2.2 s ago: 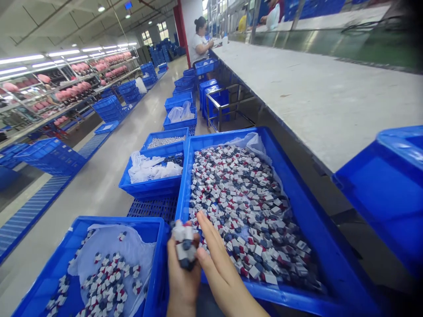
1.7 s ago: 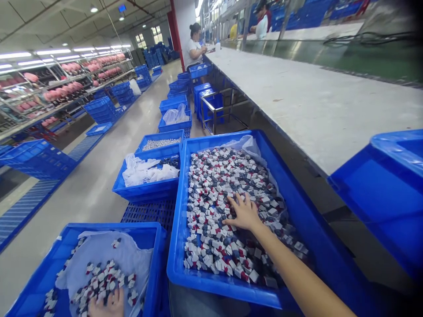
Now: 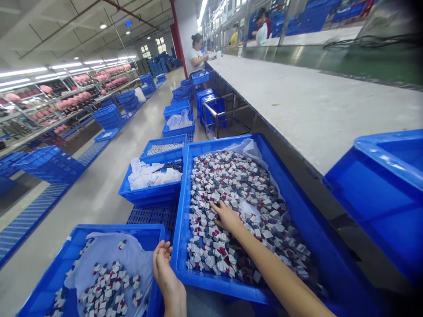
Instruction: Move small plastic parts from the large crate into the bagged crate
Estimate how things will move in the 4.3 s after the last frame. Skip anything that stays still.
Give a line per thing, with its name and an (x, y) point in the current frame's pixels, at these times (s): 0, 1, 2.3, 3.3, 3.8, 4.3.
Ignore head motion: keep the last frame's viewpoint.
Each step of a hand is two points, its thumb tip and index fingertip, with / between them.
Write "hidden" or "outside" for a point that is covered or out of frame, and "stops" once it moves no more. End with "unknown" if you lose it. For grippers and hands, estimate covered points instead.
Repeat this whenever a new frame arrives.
handful of white, grey and red plastic parts: (218, 214) (206, 233) (218, 246) (213, 248) (144, 254) hidden
small white and grey plastic part: hidden hidden (233, 214) (239, 224) (230, 222) (218, 232)
left hand: (161, 248)/(163, 241) (193, 218)/(202, 213) (208, 223)/(211, 214) (198, 232)/(204, 224) (137, 244)/(137, 238) unknown
right hand: (214, 216)/(212, 205) (202, 238)/(199, 218) (237, 211)/(233, 207) (242, 216)/(238, 208) (230, 224)/(228, 214) (220, 236)/(220, 227)

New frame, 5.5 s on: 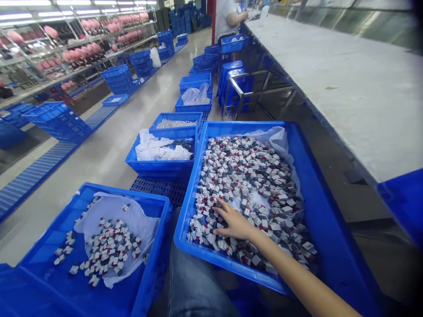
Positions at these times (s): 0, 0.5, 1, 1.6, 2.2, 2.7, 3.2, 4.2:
handful of white, grey and red plastic parts: hidden hidden hidden (220, 211) (220, 229) (226, 224) (230, 230) (233, 233)
right hand: (215, 234)/(213, 208) (217, 248)/(207, 219) (222, 252)/(209, 219) (215, 210)/(217, 205) (213, 237)/(210, 211) (234, 252)/(249, 211) (252, 237)/(239, 223) (247, 218)/(247, 238)

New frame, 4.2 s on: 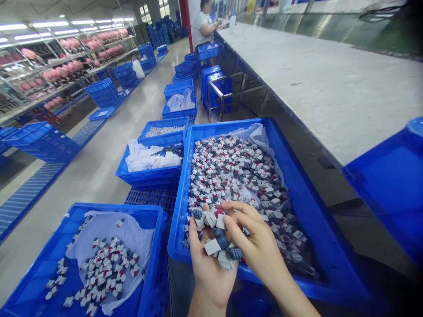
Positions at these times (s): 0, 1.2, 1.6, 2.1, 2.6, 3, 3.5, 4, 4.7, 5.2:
handful of white, grey and red plastic parts: (217, 234) (220, 237) (221, 241) (225, 240) (227, 242) (222, 239) (206, 239) hidden hidden hidden
handful of white, grey and red plastic parts: hidden hidden hidden hidden hidden hidden hidden hidden (229, 207) (206, 225)
left hand: (196, 221)/(206, 208) (199, 220)/(208, 208) (200, 220)/(214, 208) (203, 220)/(220, 210) (207, 219)/(228, 213) (204, 219)/(223, 214) (190, 224)/(200, 217) unknown
right hand: (227, 217)/(230, 237) (228, 233)/(221, 213) (223, 222)/(218, 210) (228, 208)/(235, 223) (227, 208)/(238, 229) (236, 209)/(226, 217) (253, 205)/(233, 200) (245, 256)/(232, 219) (225, 206)/(227, 202) (206, 231)/(197, 224)

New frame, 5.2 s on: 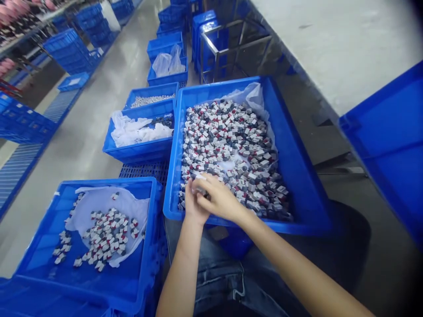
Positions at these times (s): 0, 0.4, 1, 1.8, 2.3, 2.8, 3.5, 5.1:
right hand: (201, 192)/(192, 186) (197, 197)/(192, 177) (207, 186)/(206, 177) (204, 196)/(204, 194) (216, 184)/(212, 177) (215, 194)/(207, 193) (217, 181)/(213, 174) (215, 206)/(206, 200)

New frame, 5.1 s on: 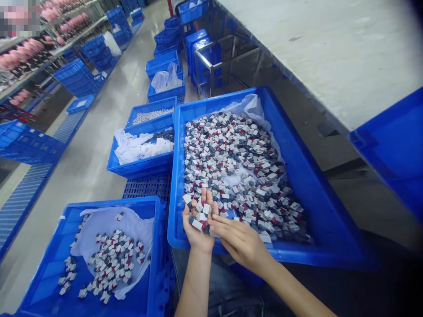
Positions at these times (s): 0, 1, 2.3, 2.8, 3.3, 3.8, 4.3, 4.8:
handful of white, grey and red plastic parts: hidden (217, 194) (204, 203) (203, 206) (208, 209) (209, 210) (210, 209) (214, 213)
left hand: (189, 206)/(194, 207) (98, 279)/(105, 268) (193, 197)/(207, 188) (191, 198)/(197, 189) (197, 199)/(205, 191) (198, 199)/(206, 191) (199, 199)/(207, 193) (206, 199)/(216, 195)
right hand: (221, 234)/(211, 228) (211, 203)/(209, 185) (198, 208)/(198, 192) (222, 200)/(217, 194) (220, 200)/(215, 199) (226, 197)/(220, 191) (229, 195)/(219, 189) (223, 198)/(219, 192)

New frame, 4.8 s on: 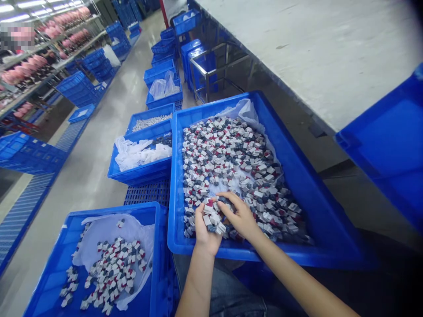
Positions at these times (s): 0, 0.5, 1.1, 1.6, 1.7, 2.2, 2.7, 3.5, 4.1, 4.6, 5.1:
handful of white, grey and red plastic parts: (213, 217) (213, 215) (197, 214) (200, 215) (199, 215) (199, 214) (201, 212) (208, 216) (209, 217) (209, 216) (218, 219)
left hand: (203, 203)/(213, 198) (203, 202)/(212, 199) (185, 208)/(188, 201) (185, 208)/(189, 200) (185, 208)/(189, 200) (188, 207)/(195, 199) (191, 206)/(200, 200) (192, 204)/(198, 199) (194, 202)/(201, 197) (196, 201)/(206, 198) (205, 200)/(213, 199)
right hand: (220, 202)/(215, 196) (221, 200)/(215, 193) (209, 217)/(223, 227) (215, 222)/(214, 223) (213, 221)/(215, 222) (200, 223)/(197, 209) (199, 222)/(205, 219) (221, 196)/(213, 198) (231, 195)/(219, 200) (210, 211)/(210, 198) (219, 188)/(214, 188)

